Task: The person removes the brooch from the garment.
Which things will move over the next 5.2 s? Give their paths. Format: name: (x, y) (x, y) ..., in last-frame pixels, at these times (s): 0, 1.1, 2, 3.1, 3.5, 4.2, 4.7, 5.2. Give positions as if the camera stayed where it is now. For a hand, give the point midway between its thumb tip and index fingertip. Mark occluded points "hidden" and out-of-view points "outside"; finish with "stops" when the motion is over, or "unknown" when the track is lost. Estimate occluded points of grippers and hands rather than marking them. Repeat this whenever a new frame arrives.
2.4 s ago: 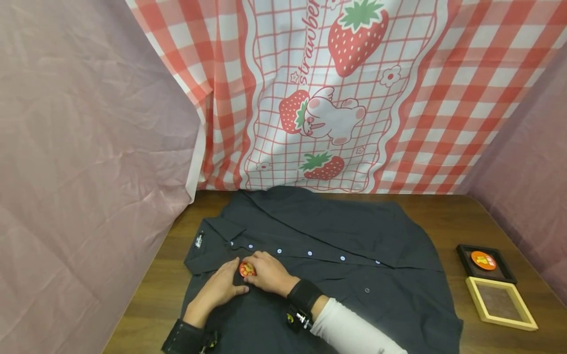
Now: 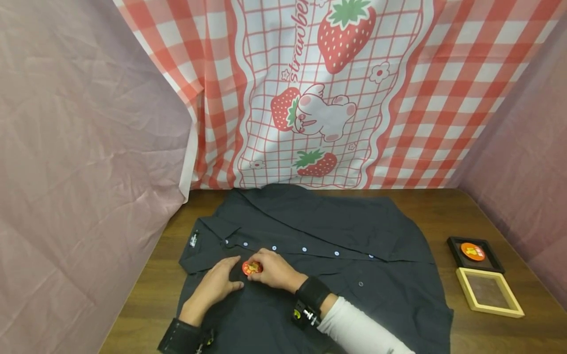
left hand: (247, 269) (249, 264) stops

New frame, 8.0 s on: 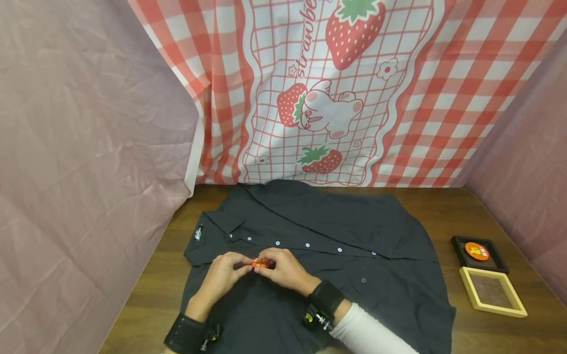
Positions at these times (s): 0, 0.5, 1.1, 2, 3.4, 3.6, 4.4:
round red and yellow brooch: (260, 264) (261, 265) (263, 265) (265, 264) (271, 259) (271, 258) (276, 258)
right hand: (261, 265) (262, 267) (263, 268) (266, 268) (271, 261) stops

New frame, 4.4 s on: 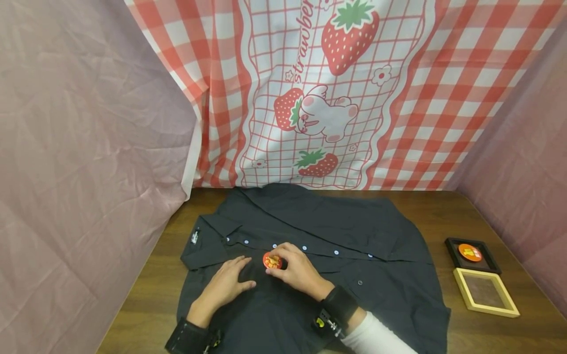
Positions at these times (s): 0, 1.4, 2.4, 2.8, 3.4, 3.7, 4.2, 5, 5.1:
round red and yellow brooch: (273, 261) (285, 259) (290, 258) (290, 257) (295, 255) (295, 255) (300, 257) (307, 255) (308, 254)
right hand: (273, 263) (284, 260) (289, 260) (290, 259) (294, 257) (294, 258) (298, 259) (306, 257) (307, 256)

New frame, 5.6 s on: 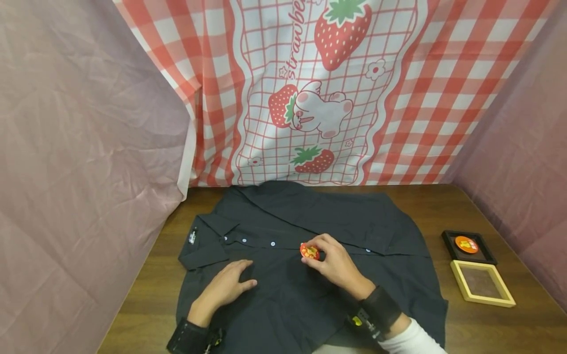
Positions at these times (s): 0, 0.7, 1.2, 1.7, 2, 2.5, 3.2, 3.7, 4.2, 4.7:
round red and yellow brooch: (309, 251) (322, 248) (325, 249) (331, 248) (336, 247) (346, 247) (357, 247) (363, 248) (370, 246) (380, 246)
right hand: (308, 252) (321, 250) (325, 250) (330, 249) (335, 248) (344, 248) (355, 248) (361, 249) (370, 248) (379, 246)

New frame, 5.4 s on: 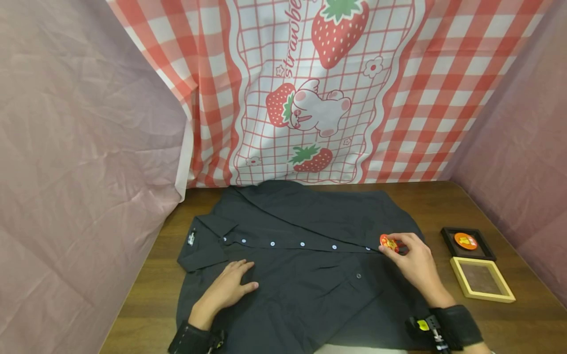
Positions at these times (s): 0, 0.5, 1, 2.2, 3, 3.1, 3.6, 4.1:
round red and yellow brooch: (389, 243) (398, 244) (406, 245) (430, 246) (449, 248) (452, 248) (460, 252) (470, 257)
right hand: (388, 242) (397, 243) (404, 244) (427, 244) (447, 247) (449, 247) (457, 249) (467, 253)

